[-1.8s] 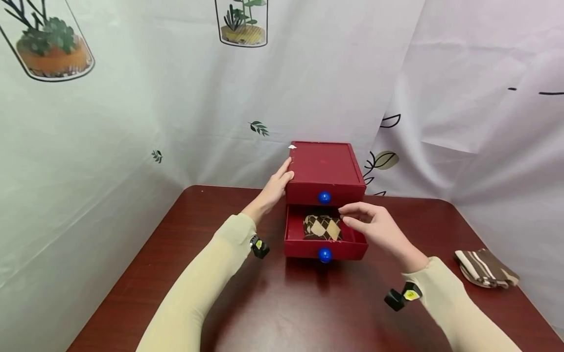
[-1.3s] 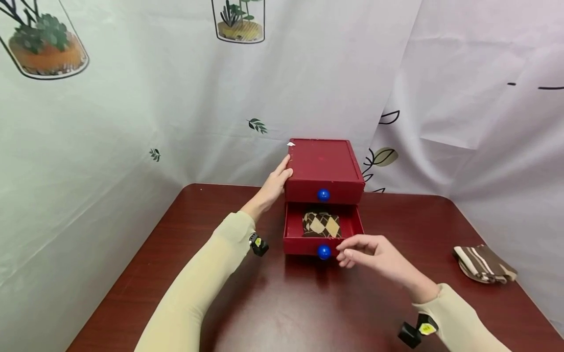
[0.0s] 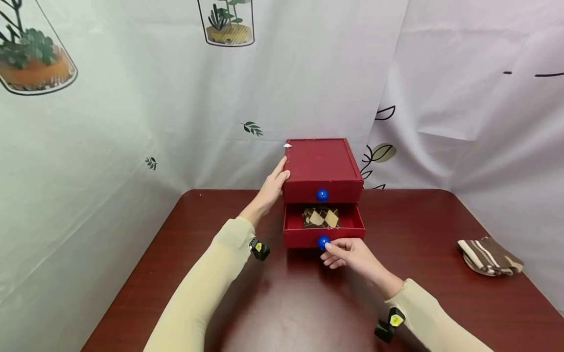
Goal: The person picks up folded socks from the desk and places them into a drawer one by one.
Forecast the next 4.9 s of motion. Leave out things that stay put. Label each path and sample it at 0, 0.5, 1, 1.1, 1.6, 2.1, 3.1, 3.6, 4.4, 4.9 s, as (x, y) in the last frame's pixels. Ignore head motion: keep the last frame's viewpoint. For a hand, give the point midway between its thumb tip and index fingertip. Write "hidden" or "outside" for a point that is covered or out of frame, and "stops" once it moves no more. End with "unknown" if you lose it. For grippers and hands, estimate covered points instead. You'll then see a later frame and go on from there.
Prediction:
red drawer with blue knob: (323, 234) (321, 223) (320, 219) (320, 218) (320, 214) stops
red drawer with blue knob: hidden hidden (314, 231) (314, 231) (314, 231) (314, 231) (318, 234) (321, 246) (322, 251) (322, 251)
right hand: (321, 251) (317, 237) (317, 229) (316, 228) (317, 222) (319, 236) (312, 243) (315, 260) (327, 274) (391, 249)

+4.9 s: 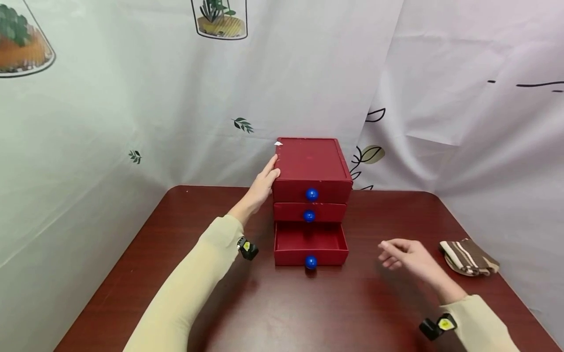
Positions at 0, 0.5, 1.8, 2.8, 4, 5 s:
brown and white striped folded socks: (469, 257) (469, 257) (461, 257) (433, 243) (376, 236) (327, 241)
right hand: (379, 249) (427, 236) (467, 249) (437, 235) (376, 226) (327, 231)

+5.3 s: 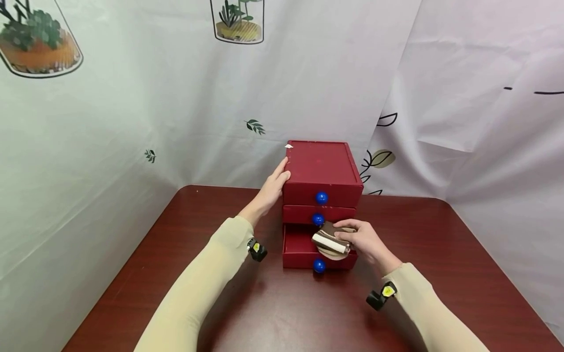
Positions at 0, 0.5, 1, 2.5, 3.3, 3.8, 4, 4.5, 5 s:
brown and white striped folded socks: (332, 241) (325, 241) (319, 241) (322, 229) (322, 229) (322, 229) (322, 229) hidden hidden
red drawer with blue knob: (316, 257) (316, 257) (316, 257) (319, 255) (318, 247) (317, 237) (317, 234) stops
right hand: (331, 233) (325, 235) (321, 239) (314, 278) (308, 263) (307, 250) (308, 246) (307, 241) (307, 241)

